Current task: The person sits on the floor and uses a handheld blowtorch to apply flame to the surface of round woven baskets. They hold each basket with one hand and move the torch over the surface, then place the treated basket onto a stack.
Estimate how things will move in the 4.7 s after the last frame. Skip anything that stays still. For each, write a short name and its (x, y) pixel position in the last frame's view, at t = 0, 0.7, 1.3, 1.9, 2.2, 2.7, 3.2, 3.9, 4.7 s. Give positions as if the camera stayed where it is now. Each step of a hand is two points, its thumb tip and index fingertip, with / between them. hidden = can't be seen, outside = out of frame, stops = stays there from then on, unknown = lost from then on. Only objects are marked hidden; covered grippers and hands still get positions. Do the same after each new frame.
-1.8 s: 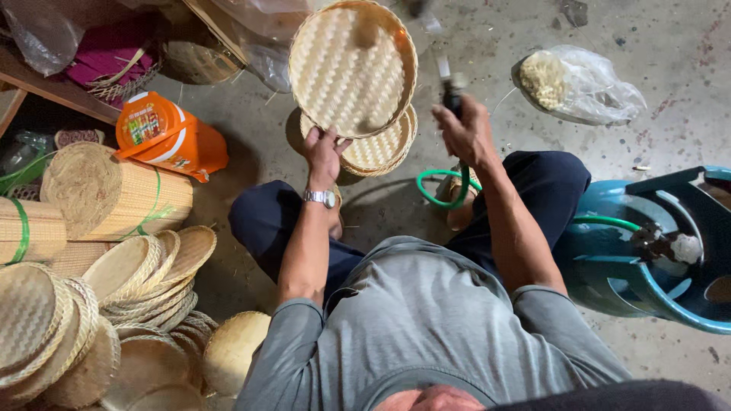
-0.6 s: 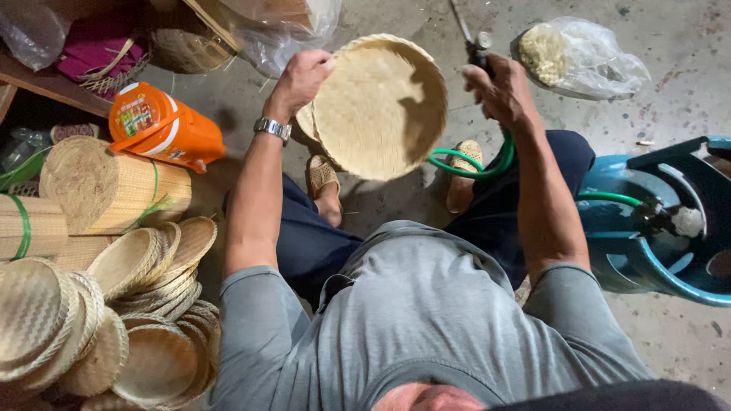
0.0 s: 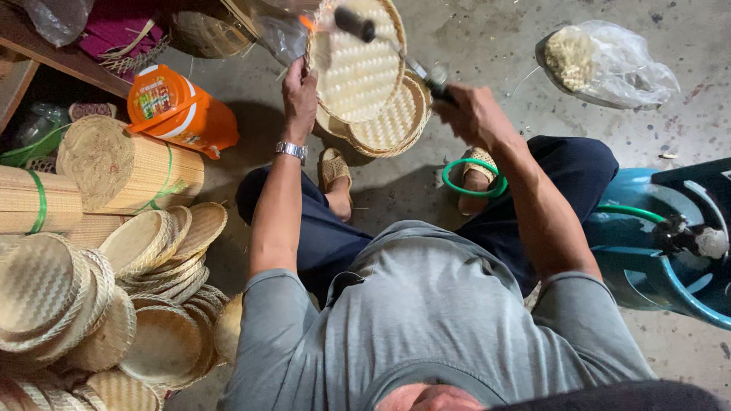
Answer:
handheld gas blowtorch: (402, 55) (382, 69) (413, 72) (423, 40) (426, 25) (424, 29) (406, 32) (463, 47) (502, 49)
round woven basket: (356, 57) (330, 43) (297, 39) (311, 43) (327, 47) (332, 50) (334, 48) (318, 25) (358, 116)
green gas hose: (471, 192) (463, 187) (477, 193) (477, 184) (479, 177) (476, 185) (471, 188) (486, 209) (486, 204)
left hand: (314, 72)/(317, 60) (288, 69)/(286, 56) (259, 72)/(256, 57) (269, 82)/(267, 67) (282, 85)/(280, 70) (281, 73)/(280, 58) (273, 54)/(271, 32) (242, 12)/outside (363, 132)/(353, 109)
right hand: (434, 102)/(444, 111) (419, 115)/(432, 122) (442, 116)/(453, 118) (449, 89)/(458, 102) (447, 72)/(458, 84) (448, 80)/(459, 98) (441, 85)/(449, 104) (482, 102)/(484, 124) (506, 104)/(506, 125)

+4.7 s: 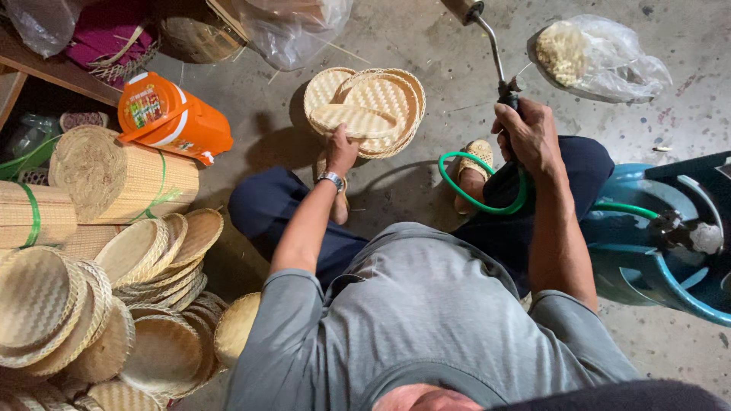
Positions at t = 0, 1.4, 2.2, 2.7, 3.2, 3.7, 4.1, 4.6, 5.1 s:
handheld gas blowtorch: (493, 51) (432, 41) (407, 87) (433, 65) (403, 69) (382, 58) (444, 60) (419, 12) (409, 18)
round woven basket: (353, 120) (317, 57) (290, 46) (284, 54) (310, 60) (335, 56) (322, 53) (209, 95) hidden
green gas hose: (482, 207) (482, 192) (476, 214) (482, 209) (479, 203) (474, 196) (487, 199) (476, 171) (475, 170)
left hand: (358, 136)/(347, 113) (249, 68)/(259, 66) (241, 68)/(243, 51) (218, 75)/(222, 57) (244, 68)/(249, 61) (282, 67)/(289, 54) (271, 63)/(276, 49) (226, 111)/(224, 99) unknown
right hand: (499, 107)/(499, 127) (461, 86)/(471, 104) (441, 131)/(452, 140) (464, 111)/(473, 132) (442, 114)/(454, 131) (430, 101)/(442, 116) (460, 97)/(470, 116) (447, 64)/(457, 76) (444, 63)/(452, 82)

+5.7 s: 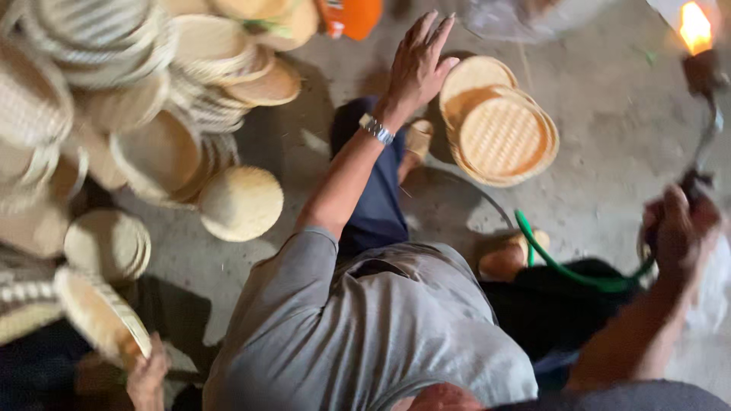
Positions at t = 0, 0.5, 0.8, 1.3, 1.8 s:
handheld gas blowtorch: (706, 137) outside outside outside outside
small round woven basket: (501, 137) (504, 143) (496, 144) (496, 140) (504, 86)
green gas hose: (571, 275) (582, 256) (598, 251) (602, 267) (597, 289)
left hand: (452, 62)/(447, 15) (511, 138)/(506, 107) (498, 152)/(481, 128) (494, 149)/(489, 146) (496, 126)/(503, 115)
right hand: (667, 195)/(655, 212) (691, 195)/(684, 208) (694, 190)/(687, 203) (696, 203)/(689, 218) (723, 226)/(708, 241)

